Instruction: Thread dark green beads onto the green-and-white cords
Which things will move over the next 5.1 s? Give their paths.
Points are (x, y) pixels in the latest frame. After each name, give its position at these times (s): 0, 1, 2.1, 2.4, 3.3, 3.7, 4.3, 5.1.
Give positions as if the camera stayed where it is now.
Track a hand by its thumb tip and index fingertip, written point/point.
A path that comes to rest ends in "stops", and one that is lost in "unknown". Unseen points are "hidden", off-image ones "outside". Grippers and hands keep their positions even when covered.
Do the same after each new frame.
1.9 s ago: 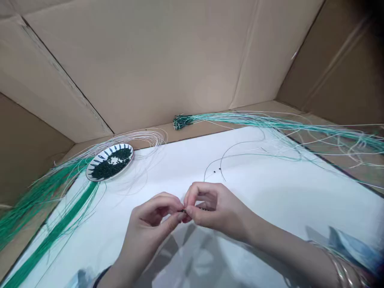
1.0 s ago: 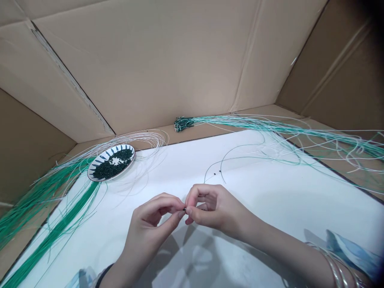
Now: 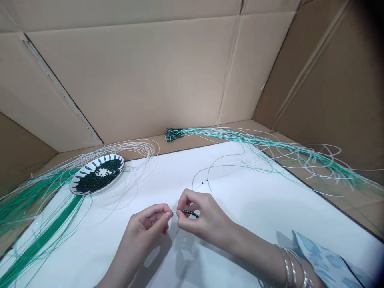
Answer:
green-and-white cord with dark green beads: (190, 213) (193, 213) (196, 219) (194, 217) (194, 217) (193, 216) (193, 216) (188, 215)
left hand: (174, 211)/(172, 219) (172, 217)/(170, 217) (169, 219)/(168, 213) (168, 222)/(172, 217) (173, 222)/(177, 222) (174, 221)/(180, 216) (174, 220)/(178, 218) (171, 211)/(172, 219)
right hand: (177, 218)/(179, 217) (180, 220)/(181, 222) (181, 221)/(180, 227) (180, 218)/(177, 224) (181, 220)/(179, 224) (182, 219)/(182, 223) (180, 218)/(178, 223) (174, 218)/(172, 220)

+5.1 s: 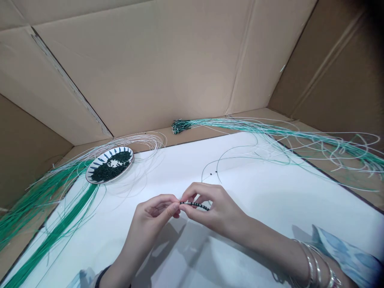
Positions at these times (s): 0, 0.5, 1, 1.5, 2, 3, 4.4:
green-and-white cord with dark green beads: (197, 205) (199, 201) (203, 207) (204, 209) (204, 211) (202, 211) (193, 200)
left hand: (179, 201)/(180, 208) (179, 201)/(180, 206) (177, 205)/(169, 185) (181, 208)/(171, 185) (179, 211)/(181, 212) (180, 210)/(183, 211) (167, 180)/(171, 191)
right hand: (183, 208)/(181, 209) (185, 203)/(184, 206) (188, 211)/(189, 213) (188, 212)/(192, 216) (190, 214)/(198, 217) (188, 213)/(194, 217) (179, 209)/(179, 206)

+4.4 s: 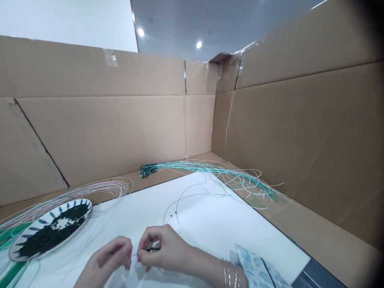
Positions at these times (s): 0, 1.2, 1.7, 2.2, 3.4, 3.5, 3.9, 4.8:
green-and-white cord with dark green beads: (152, 249) outside (158, 243) (156, 252) (156, 255) stops
dark green bead: (176, 213) (174, 210) (134, 249) (133, 254) (136, 253) stops
left hand: (127, 230)/(130, 243) (178, 208)/(177, 206) (135, 248)/(136, 252) (136, 251)/(139, 259) (137, 256)/(137, 258) (137, 256)/(137, 257) (135, 256)/(136, 257) (139, 256)/(138, 259)
right hand: (137, 264)/(138, 259) outside (141, 251)/(145, 250) (143, 259)/(146, 261) (143, 258)/(145, 264) (143, 258)/(145, 264) (144, 258)/(148, 264) (143, 261)/(145, 266)

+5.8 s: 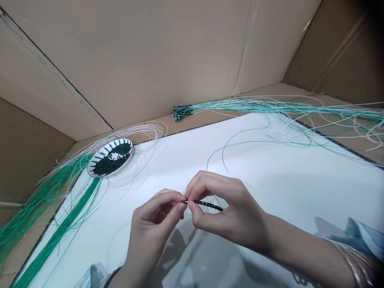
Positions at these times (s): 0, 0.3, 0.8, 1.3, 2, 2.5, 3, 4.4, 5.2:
green-and-white cord with dark green beads: (209, 205) (209, 206) (208, 205) (205, 198) (205, 202) (200, 200) (199, 197) (210, 200) (211, 201)
left hand: (186, 202)/(187, 203) (186, 202)/(187, 205) (187, 202)/(187, 204) (184, 202)/(179, 201) (183, 199)/(184, 202) (178, 194)/(178, 206) (178, 197)/(178, 197) (188, 200)/(176, 190) (188, 201)/(174, 191)
right hand: (193, 205)/(196, 214) (194, 207)/(198, 215) (194, 206)/(194, 216) (187, 200)/(184, 210) (188, 202)/(187, 205) (183, 200)/(183, 210) (186, 201)/(182, 204) (195, 207)/(194, 211) (196, 207)/(198, 213)

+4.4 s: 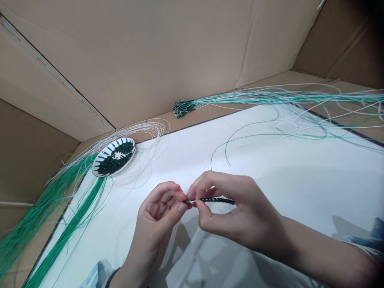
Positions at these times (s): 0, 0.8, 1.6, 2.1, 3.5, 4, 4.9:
green-and-white cord with dark green beads: (216, 200) (216, 201) (213, 200) (213, 203) (206, 196) (207, 194) (200, 196)
left hand: (192, 201)/(179, 190) (192, 201)/(177, 190) (192, 201)/(178, 191) (189, 202)/(178, 194) (182, 194)/(179, 193) (179, 188)/(179, 186) (178, 194)/(178, 210)
right hand: (200, 207)/(199, 211) (200, 207)/(203, 214) (196, 208)/(196, 210) (196, 208)/(196, 216) (191, 200)/(185, 202) (188, 194)/(187, 199) (187, 204)/(185, 200)

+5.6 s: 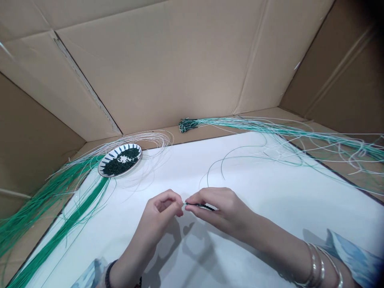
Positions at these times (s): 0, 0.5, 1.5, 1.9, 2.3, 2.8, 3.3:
green-and-white cord with dark green beads: (202, 206) (199, 208) (205, 198) (204, 199) (202, 206) (197, 198) (162, 175)
left hand: (183, 200)/(181, 211) (185, 200)/(182, 210) (175, 195)/(183, 201) (186, 201)/(190, 208) (192, 203)/(192, 215) (185, 192)/(183, 201) (147, 176)/(146, 179)
right hand: (188, 208)/(187, 211) (188, 211)/(186, 211) (191, 200)/(188, 202) (191, 203)/(188, 209) (194, 207)/(189, 213) (187, 202)/(185, 175) (181, 175)/(184, 170)

